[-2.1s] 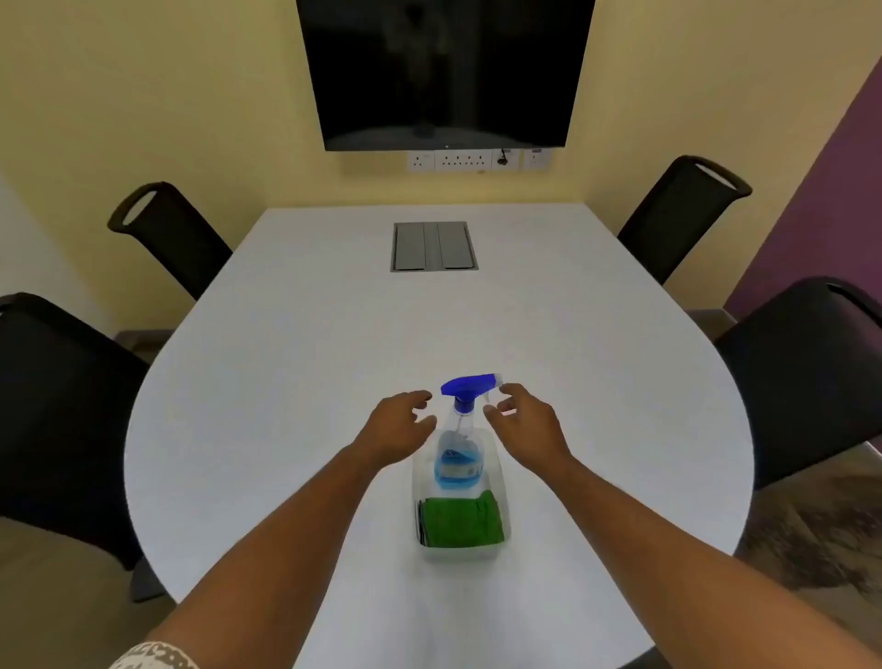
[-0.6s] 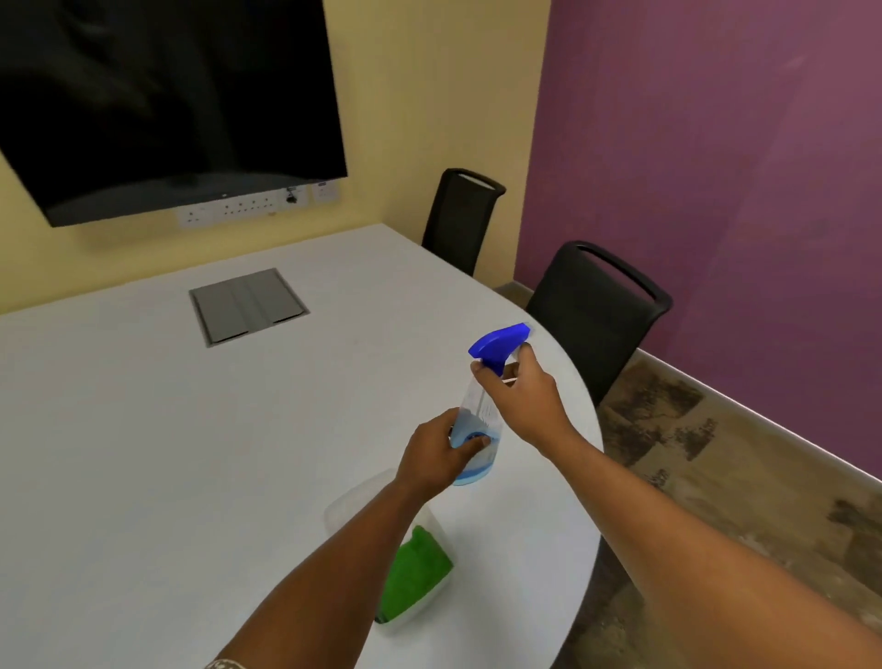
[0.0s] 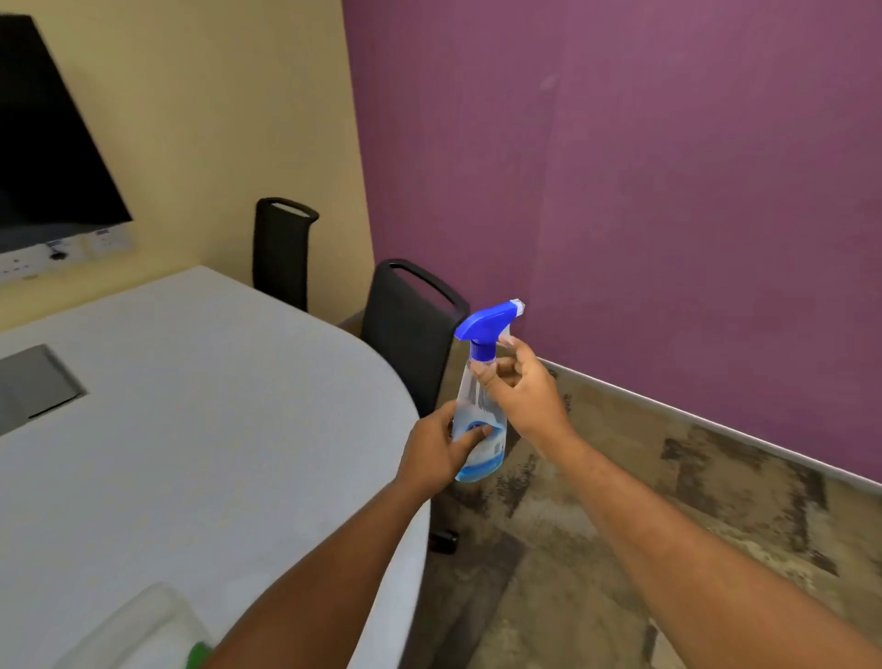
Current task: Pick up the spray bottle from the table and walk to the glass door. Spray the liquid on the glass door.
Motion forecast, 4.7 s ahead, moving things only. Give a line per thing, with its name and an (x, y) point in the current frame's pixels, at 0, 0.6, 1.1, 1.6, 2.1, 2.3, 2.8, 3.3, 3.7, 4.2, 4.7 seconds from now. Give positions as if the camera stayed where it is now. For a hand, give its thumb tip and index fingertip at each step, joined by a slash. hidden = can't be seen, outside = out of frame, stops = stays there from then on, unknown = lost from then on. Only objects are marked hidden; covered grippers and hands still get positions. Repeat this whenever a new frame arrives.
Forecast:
clear spray bottle with blue trigger head: (481, 396) (700, 323) (831, 299) outside outside outside outside outside outside outside outside
left hand: (491, 423)/(476, 407) (703, 351)/(686, 340) (820, 324)/(791, 328) outside outside outside outside outside outside outside outside
right hand: (473, 360)/(496, 335) (699, 291)/(748, 267) (844, 261)/outside outside outside outside outside outside outside outside outside

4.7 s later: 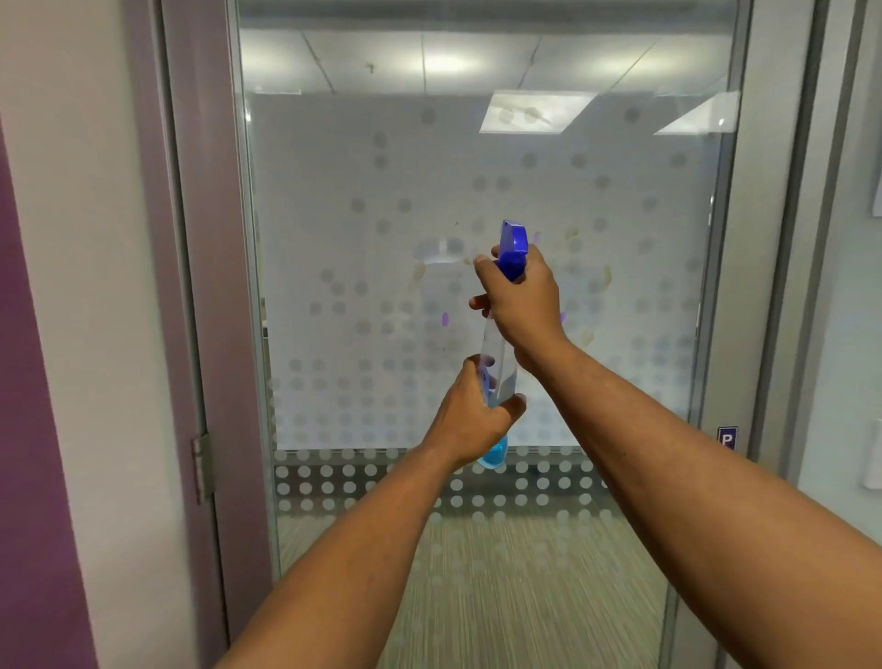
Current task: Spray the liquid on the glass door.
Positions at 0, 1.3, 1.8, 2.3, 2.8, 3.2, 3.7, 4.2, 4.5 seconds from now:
clear spray bottle with blue trigger head: (500, 349) (494, 380) (487, 391) (604, 417) (569, 471) (467, 493) (469, 501) (553, 517) (648, 558)
left hand: (525, 392)/(495, 358) (517, 427)/(490, 387) (515, 439)/(484, 398) (621, 478)/(591, 420) (598, 531)/(575, 485) (495, 540)/(477, 506) (489, 566)/(479, 505) (567, 591)/(556, 517) (664, 644)/(637, 571)
right hand: (483, 255)/(496, 254) (474, 287)/(493, 285) (470, 300)/(482, 301) (596, 328)/(598, 338) (550, 387)/(559, 374) (449, 405)/(456, 404) (469, 421)/(474, 417) (552, 427)/(558, 434) (633, 472)/(653, 450)

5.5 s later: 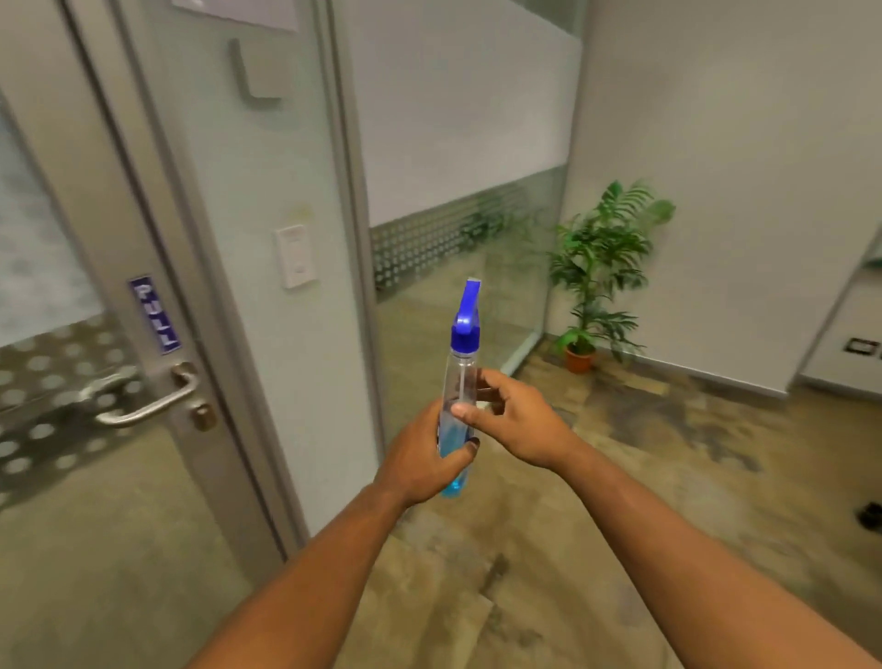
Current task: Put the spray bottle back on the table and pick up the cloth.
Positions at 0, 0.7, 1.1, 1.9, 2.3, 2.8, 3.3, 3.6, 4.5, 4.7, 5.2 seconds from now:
clear spray bottle with blue trigger head: (460, 389) (648, 363) (783, 389) outside outside outside outside outside outside outside outside
left hand: (476, 441)/(468, 399) (629, 391)/(624, 363) (749, 407)/(743, 381) outside outside outside outside outside outside outside outside
right hand: (452, 408)/(453, 381) (641, 369)/(648, 357) (779, 393)/(783, 373) outside outside outside outside outside outside outside outside

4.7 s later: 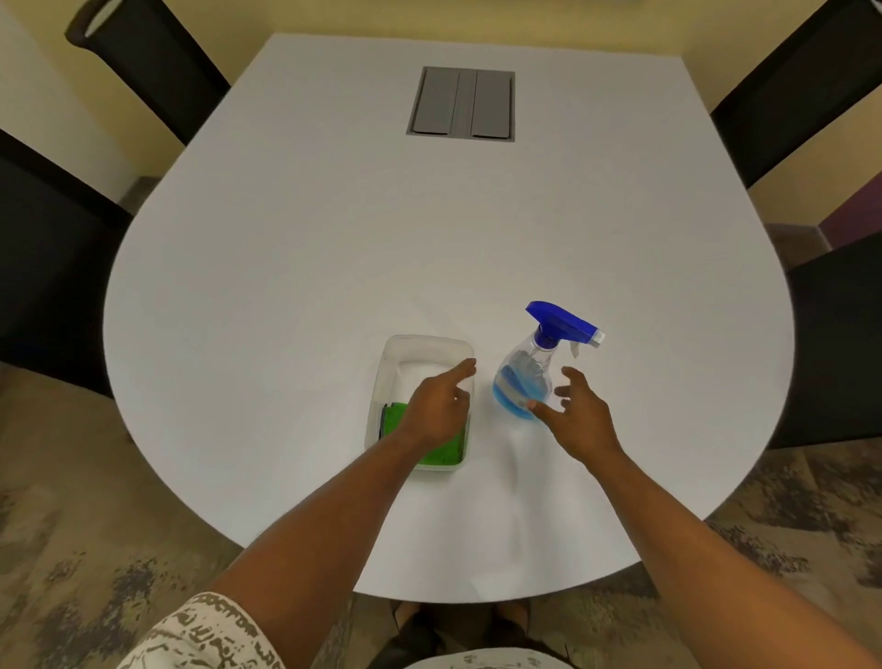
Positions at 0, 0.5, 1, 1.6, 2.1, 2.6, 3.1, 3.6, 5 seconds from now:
green and grey cloth: (425, 435) (425, 435) (421, 441) (417, 442) (421, 401) (383, 441) outside outside hidden
left hand: (461, 394)/(469, 358) (409, 403)/(425, 382) (399, 405)/(412, 384) (398, 413)/(409, 391) (383, 388)/(384, 363) (347, 425)/(354, 406) outside/(276, 645) outside unknown
right hand: (528, 399)/(561, 372) (454, 405)/(454, 398) (419, 434)/(424, 404) (410, 417)/(424, 409) (417, 390)/(425, 391) (377, 432)/(368, 426) outside outside unknown

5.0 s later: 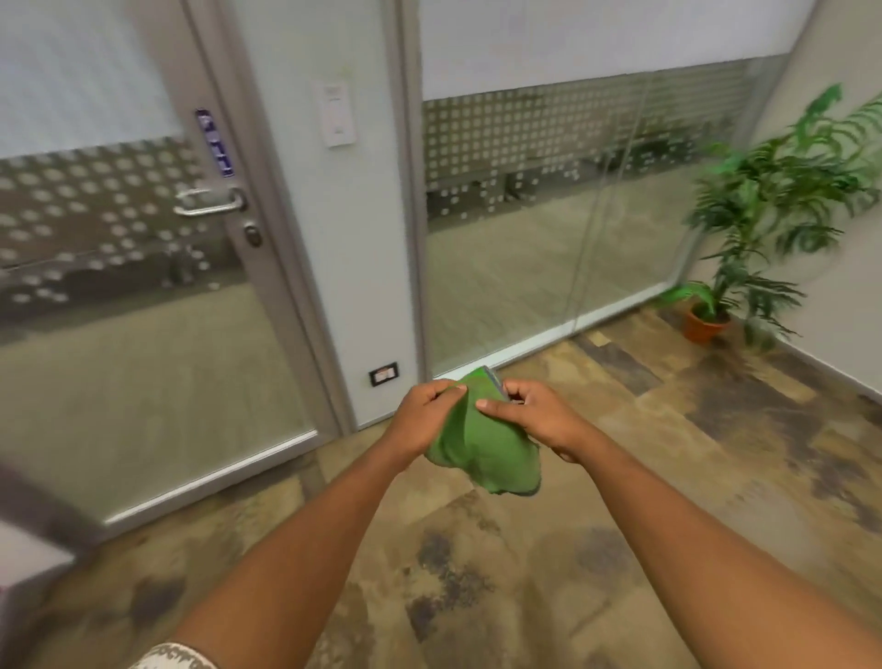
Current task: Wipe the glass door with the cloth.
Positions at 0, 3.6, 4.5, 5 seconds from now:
green and grey cloth: (484, 435) outside outside outside
left hand: (464, 386)/(472, 401) outside outside outside
right hand: (478, 405)/(480, 409) outside outside outside

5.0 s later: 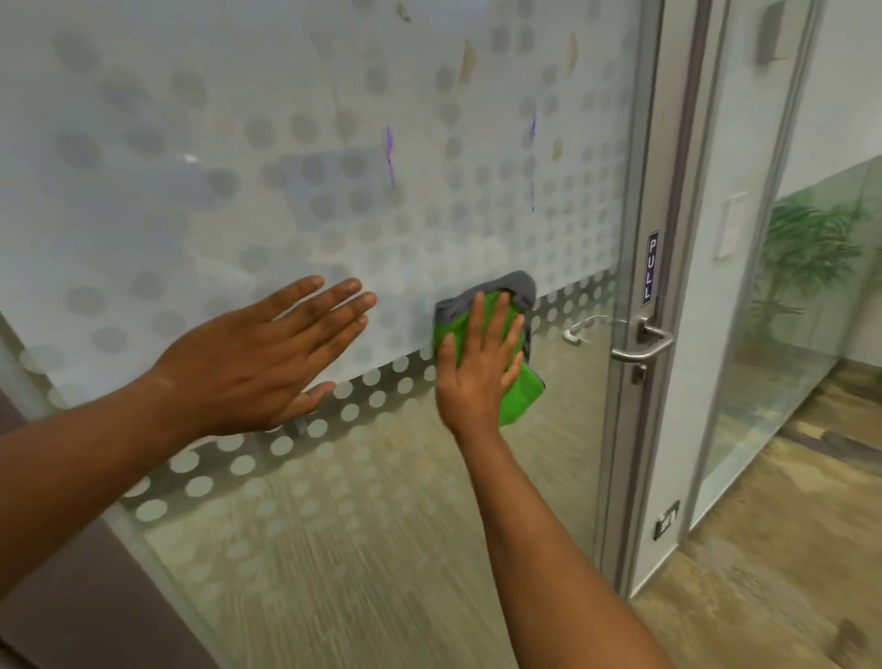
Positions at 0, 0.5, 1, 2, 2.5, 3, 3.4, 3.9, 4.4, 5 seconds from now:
green and grey cloth: (489, 345) (500, 387) (497, 402) (454, 208) (424, 145) (396, 70) (370, 117) (417, 20) (391, 46) (467, 149)
left hand: (341, 376)/(361, 294) (344, 375)/(364, 293) (343, 375)/(361, 293) (300, 176)/(275, 40) (297, 171)/(261, 32) (302, 164)/(249, 11) (277, 93)/outside (273, 81)/outside (326, 56)/outside (326, 72)/outside
right hand: (453, 333)/(484, 295) (472, 363)/(500, 334) (486, 366)/(516, 348) (404, 190)/(430, 136) (365, 136)/(378, 69) (328, 81)/outside (279, 133)/(282, 51) outside (295, 56)/outside (408, 142)/(426, 77)

